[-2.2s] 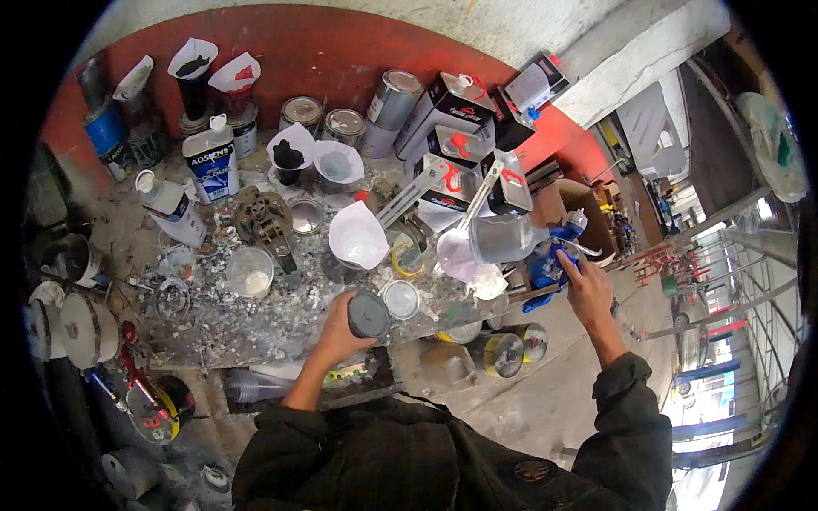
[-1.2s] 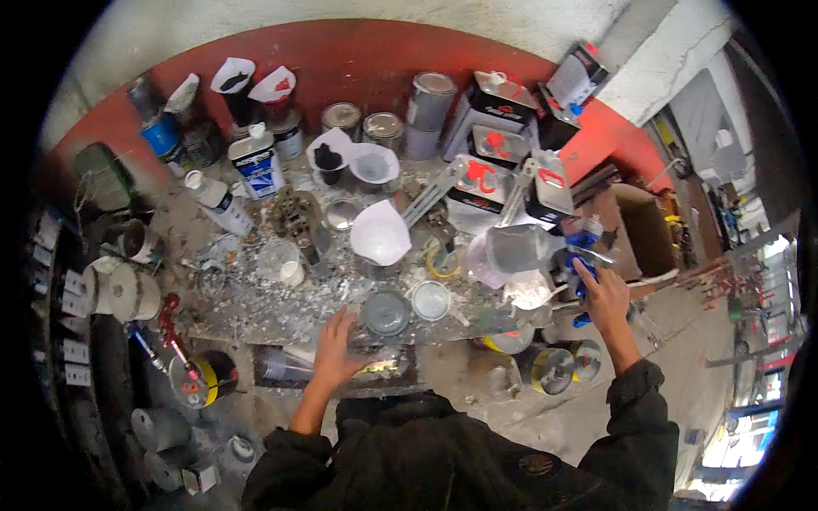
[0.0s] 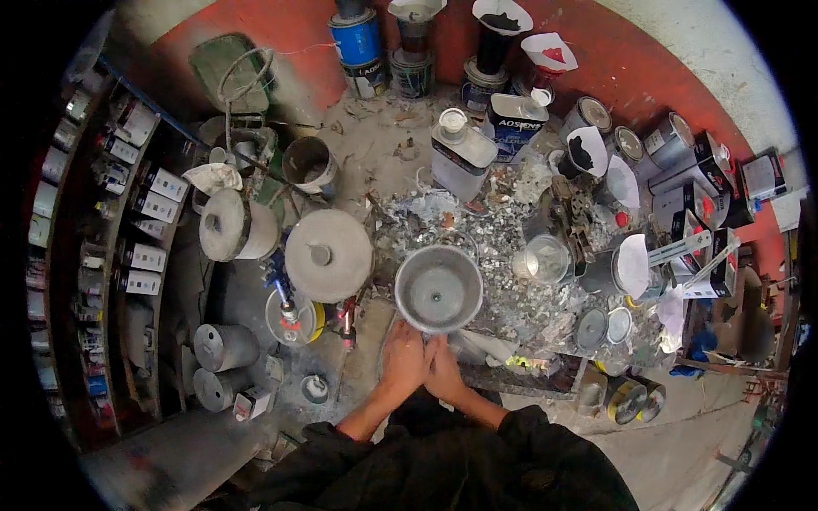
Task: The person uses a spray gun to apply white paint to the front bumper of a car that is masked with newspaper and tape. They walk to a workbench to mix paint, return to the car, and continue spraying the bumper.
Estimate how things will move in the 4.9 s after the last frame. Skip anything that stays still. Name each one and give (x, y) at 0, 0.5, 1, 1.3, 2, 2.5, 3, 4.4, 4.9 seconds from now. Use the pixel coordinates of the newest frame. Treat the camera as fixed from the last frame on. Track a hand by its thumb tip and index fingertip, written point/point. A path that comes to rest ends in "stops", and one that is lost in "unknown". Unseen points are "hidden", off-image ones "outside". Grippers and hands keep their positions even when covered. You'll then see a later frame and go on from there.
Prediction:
blue spray gun with gray cup: (436, 304) (462, 287) (467, 268) (456, 266) stops
rectangular metal can with dark label: (461, 161) (461, 161) (467, 154) (525, 108) (552, 409) (542, 413) (539, 390) (571, 238) (564, 234)
small white can cap: (452, 123) (452, 123) (461, 124) (534, 57) (532, 425) (522, 438) hidden (446, 396) (439, 383)
left hand: (434, 342)/(423, 330) (437, 316)/(427, 296) (447, 305)/(431, 284) (426, 344)/(419, 328) (489, 444)/(523, 434) (487, 443)/(499, 435) (476, 417)/(499, 408) (446, 386)/(441, 386) (439, 377)/(434, 377)
right hand: (418, 358)/(425, 342) (558, 250)/(554, 226) (474, 176)/(498, 147) (540, 146)/(571, 104) (563, 430)/(560, 384) (558, 428)/(549, 383) (550, 412)/(548, 365) (597, 274)/(590, 209) (594, 269)/(583, 202)

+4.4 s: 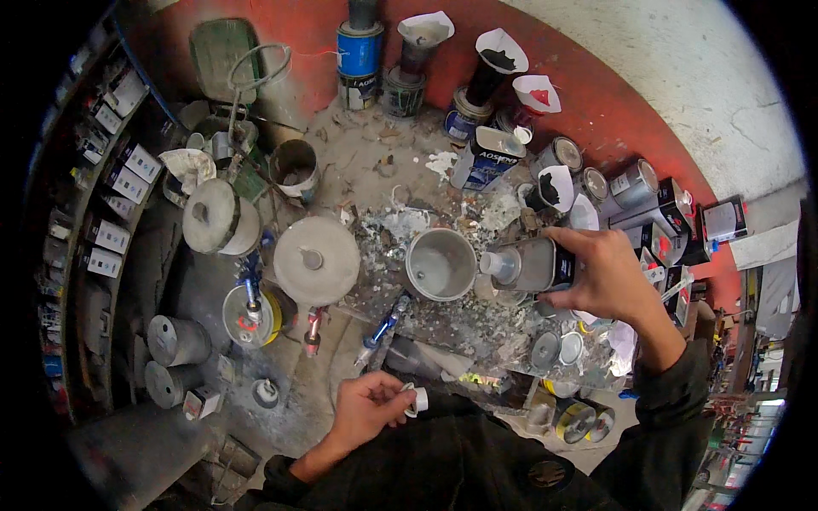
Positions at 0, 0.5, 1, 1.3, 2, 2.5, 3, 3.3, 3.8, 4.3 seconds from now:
rectangular metal can with dark label: (534, 264) (528, 261) (526, 261) (528, 258) (529, 263) (532, 263) (536, 269) (514, 343) (513, 369) (514, 392)
small white can cap: (415, 400) (409, 390) (406, 385) (405, 381) (410, 375) (408, 374) (401, 365) (436, 348) (442, 365) (445, 399)
left hand: (411, 393)/(406, 394) (405, 384)/(399, 385) (400, 380)/(395, 378) (401, 375)/(396, 373) (405, 369)/(400, 365) (403, 367)/(397, 365) (395, 356)/(392, 352) (438, 337)/(433, 335) (471, 386)/(456, 364) (449, 435)/(461, 424)
right hand: (554, 296)/(552, 240) (552, 292)/(546, 234) (551, 291)/(543, 234) (555, 287)/(545, 232) (552, 292)/(541, 234) (555, 293)/(546, 232) (556, 303)/(547, 237) (545, 370)/(535, 305) (540, 402)/(540, 341) (547, 428)/(535, 371)

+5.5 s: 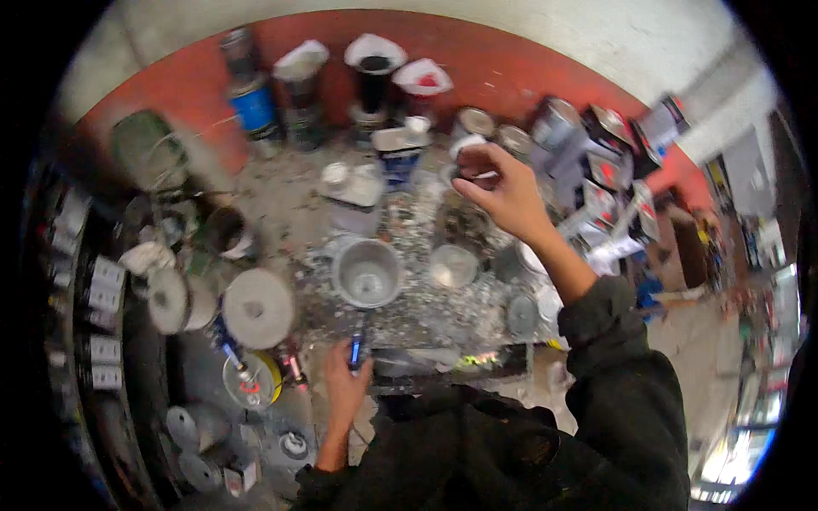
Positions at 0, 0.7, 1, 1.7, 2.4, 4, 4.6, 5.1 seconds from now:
blue spray gun with gray cup: (364, 293) (332, 314) (398, 359) (513, 423) (602, 469) (692, 464) (698, 467) (698, 474)
round dark gray cup lid: (523, 313) (522, 313) (517, 343) (584, 464) (648, 491) (693, 465) (698, 467) (696, 477)
left hand: (369, 362)/(350, 343) (357, 345)/(340, 333) (381, 384)/(371, 367) (506, 428)/(515, 415) (605, 470)/(606, 465) (706, 452)/(705, 454) (710, 437)/(709, 436) (711, 448)/(710, 447)
right hand: (461, 192)/(470, 159) (508, 332)/(540, 300) (507, 369)/(532, 318) (571, 482)/(597, 445) (641, 494)/(664, 478) (693, 461)/(693, 462) (700, 463)/(699, 464) (698, 471)/(698, 472)

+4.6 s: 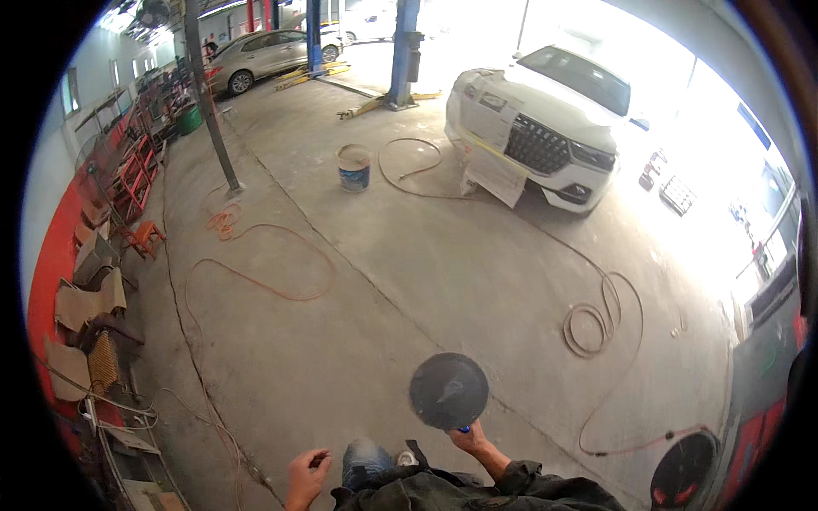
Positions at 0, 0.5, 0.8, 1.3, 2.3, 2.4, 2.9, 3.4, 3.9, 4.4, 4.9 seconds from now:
blue spray gun with gray cup: (458, 419) (440, 269) (439, 214) (431, 142) (418, 100) (416, 99) (426, 111) (442, 126) (451, 119) (437, 141) (423, 175)
round dark gray cup lid: (449, 390) (440, 250) (451, 203) (441, 135) (416, 96) (412, 95) (429, 108) (450, 123) (465, 117) (444, 132) (428, 167)
red air hose: (415, 193) (415, 193) (415, 193) (415, 193) (415, 193) (415, 193) (415, 193) (415, 193) (415, 193) (415, 193) (455, 150)
left hand: (329, 460)/(325, 453) (329, 258)/(328, 257) (351, 196)/(351, 194) (355, 151)/(354, 152) (380, 107)/(380, 109) (380, 110)/(380, 111) (387, 97)/(387, 99) (397, 96)/(397, 98) (399, 100)/(401, 102) (411, 129)/(413, 132) (408, 179)/(409, 181)
right hand: (440, 419)/(441, 415) (426, 270)/(429, 267) (430, 217)/(433, 219) (424, 144)/(425, 148) (416, 101)/(420, 99) (416, 100)/(419, 98) (422, 111)/(425, 111) (435, 126)/(436, 128) (441, 118)/(444, 122) (429, 142)/(426, 141) (417, 174)/(413, 172)

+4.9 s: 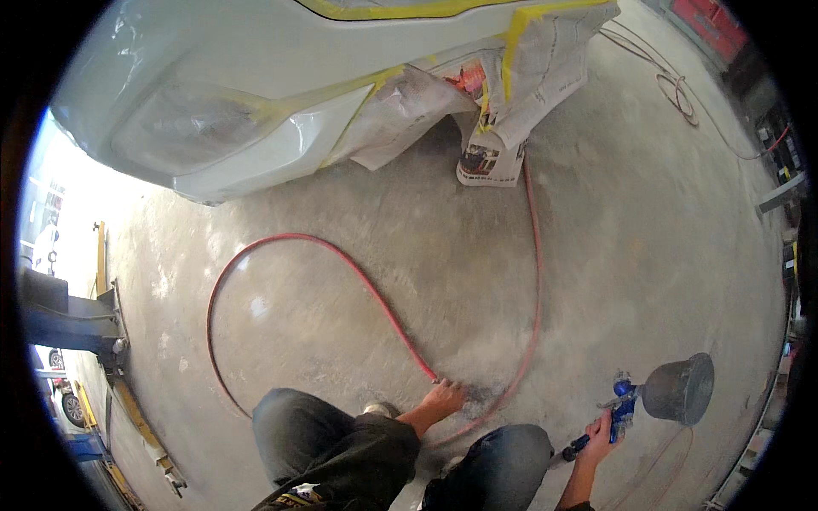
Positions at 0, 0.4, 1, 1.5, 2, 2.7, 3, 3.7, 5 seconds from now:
blue spray gun with gray cup: (635, 393) (675, 376) hidden hidden hidden hidden hidden hidden hidden
round dark gray cup lid: (697, 390) (740, 383) hidden hidden hidden hidden hidden hidden hidden
red air hose: (291, 236) (277, 239) (297, 351) (233, 382) (418, 391) (462, 443) (462, 441) (465, 440) (211, 396)
left hand: (455, 402)/(457, 396) (443, 385)/(444, 375) outside/(618, 495) outside (599, 498)/(588, 496) (653, 496)/(645, 497) (650, 494)/(646, 493) outside/(661, 491) (649, 411)/(644, 414)
right hand: (610, 411)/(605, 425) (651, 390)/(642, 408) unknown

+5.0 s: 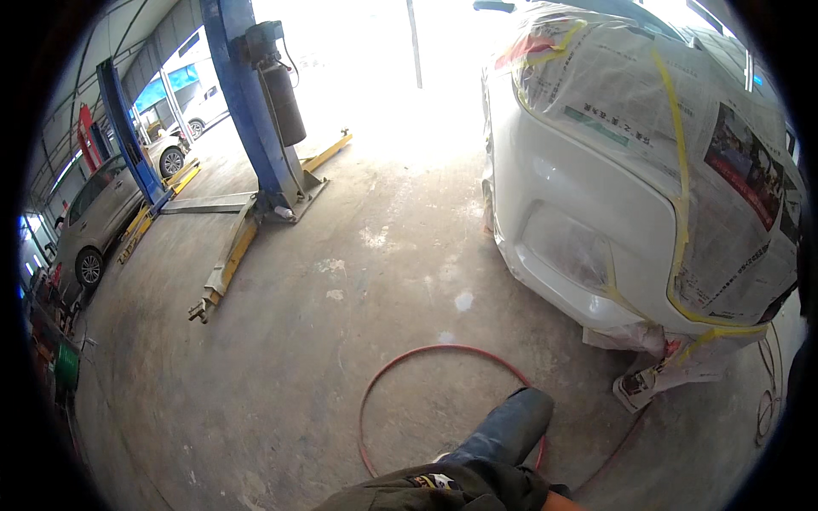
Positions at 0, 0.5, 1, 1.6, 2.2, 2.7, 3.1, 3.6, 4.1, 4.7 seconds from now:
blue spray gun with gray cup: hidden hidden hidden (692, 481) (664, 418) (664, 407) (651, 386) (690, 387) (714, 364) (684, 476)
round dark gray cup lid: hidden hidden hidden hidden (728, 426) (721, 415) (719, 374) (748, 358) (771, 311) hidden
red air hose: (445, 346) (484, 345) (518, 343) (494, 433) (491, 421) (494, 413) (487, 413) (507, 405) (505, 416) (495, 431)
left hand: outside outside (555, 436)/(554, 430) (483, 408)/(463, 406) (468, 392)/(451, 393) (469, 390)/(452, 391) (467, 384)/(451, 386) (478, 384)/(461, 386) (482, 387)/(464, 389) (482, 404)/(466, 403)

